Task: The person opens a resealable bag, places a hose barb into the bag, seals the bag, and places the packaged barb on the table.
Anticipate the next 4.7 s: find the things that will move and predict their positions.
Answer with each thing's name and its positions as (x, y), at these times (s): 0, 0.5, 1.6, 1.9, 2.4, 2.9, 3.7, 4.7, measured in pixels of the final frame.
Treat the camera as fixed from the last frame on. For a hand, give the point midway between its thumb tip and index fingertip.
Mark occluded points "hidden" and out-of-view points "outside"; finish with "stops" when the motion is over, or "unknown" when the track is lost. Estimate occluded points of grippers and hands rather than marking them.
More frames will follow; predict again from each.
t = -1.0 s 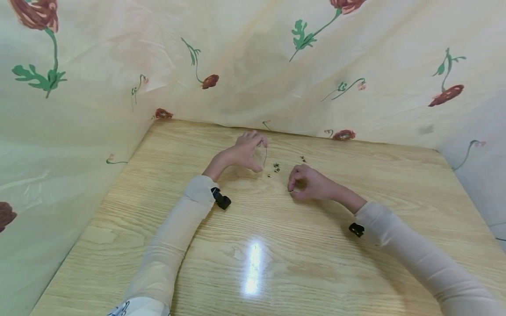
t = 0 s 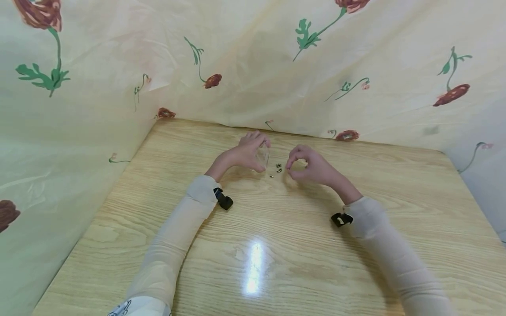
small metal hose barb: (287, 170) (280, 156) (271, 156) (271, 156) (270, 156) (235, 173) stops
right hand: (297, 171) (289, 157) (280, 157) (280, 158) (279, 159) (279, 158) (284, 159) (289, 169)

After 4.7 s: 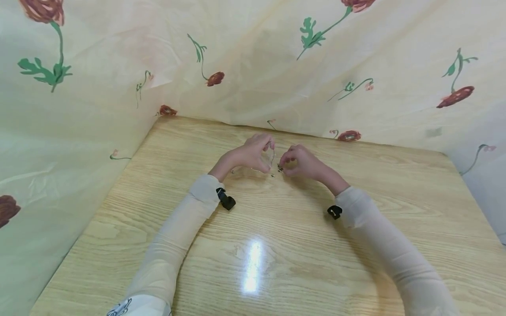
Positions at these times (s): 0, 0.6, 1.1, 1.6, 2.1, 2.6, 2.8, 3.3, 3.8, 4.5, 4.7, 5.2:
small metal hose barb: (282, 169) (283, 170) (283, 171) (284, 166) (286, 155) (286, 151) (284, 152) (278, 153) (273, 157) (239, 172) stops
right hand: (291, 169) (291, 172) (293, 174) (294, 165) (294, 155) (294, 152) (293, 153) (288, 154) (282, 159) (283, 156) (284, 156) (288, 154)

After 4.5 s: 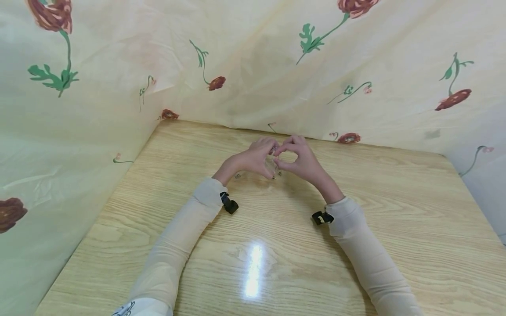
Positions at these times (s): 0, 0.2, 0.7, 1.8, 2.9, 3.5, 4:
right hand: (284, 159) (285, 158) (288, 157) (290, 171) (288, 175) stops

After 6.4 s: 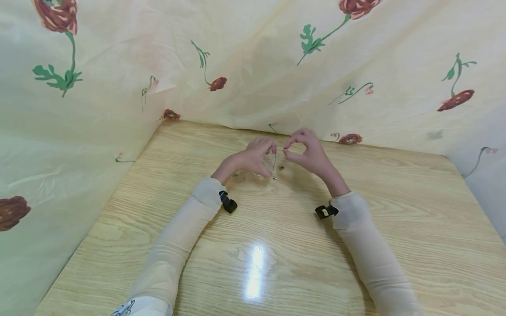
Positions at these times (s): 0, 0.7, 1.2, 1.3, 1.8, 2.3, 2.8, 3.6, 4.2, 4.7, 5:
small metal hose barb: (285, 151) (279, 154) (274, 158) (274, 159) (273, 161) (272, 161) (239, 176) hidden hidden hidden hidden
right hand: (294, 151) (289, 155) (283, 159) (283, 160) (282, 162) (281, 162) (281, 162) (287, 156) (295, 161) (293, 168) (288, 172)

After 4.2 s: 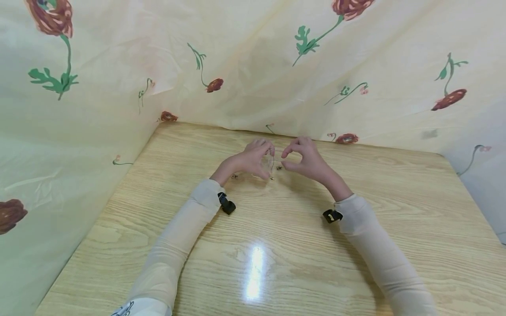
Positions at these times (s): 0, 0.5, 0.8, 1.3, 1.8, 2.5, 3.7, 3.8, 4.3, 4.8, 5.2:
small metal hose barb: (271, 179) (271, 179) (271, 179) (271, 179) (272, 178) (271, 180) (275, 178) (276, 177) (280, 171) (279, 163) (276, 158)
right hand: (292, 161) (290, 168) (285, 172) (284, 177) (282, 180) (280, 181) (285, 180) (286, 179) (289, 171) (289, 163) (284, 159)

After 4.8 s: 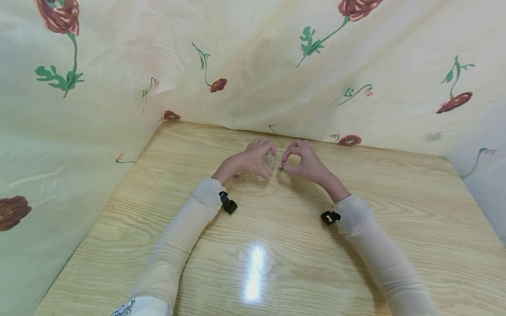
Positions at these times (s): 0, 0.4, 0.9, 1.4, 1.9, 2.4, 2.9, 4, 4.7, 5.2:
small metal hose barb: (282, 163) (279, 159) (276, 159) (274, 160) (274, 161) (274, 161) (243, 176) stops
right hand: (292, 164) (287, 160) (285, 161) (283, 162) (283, 162) (282, 162) (282, 162) (298, 160) (316, 166) (321, 171)

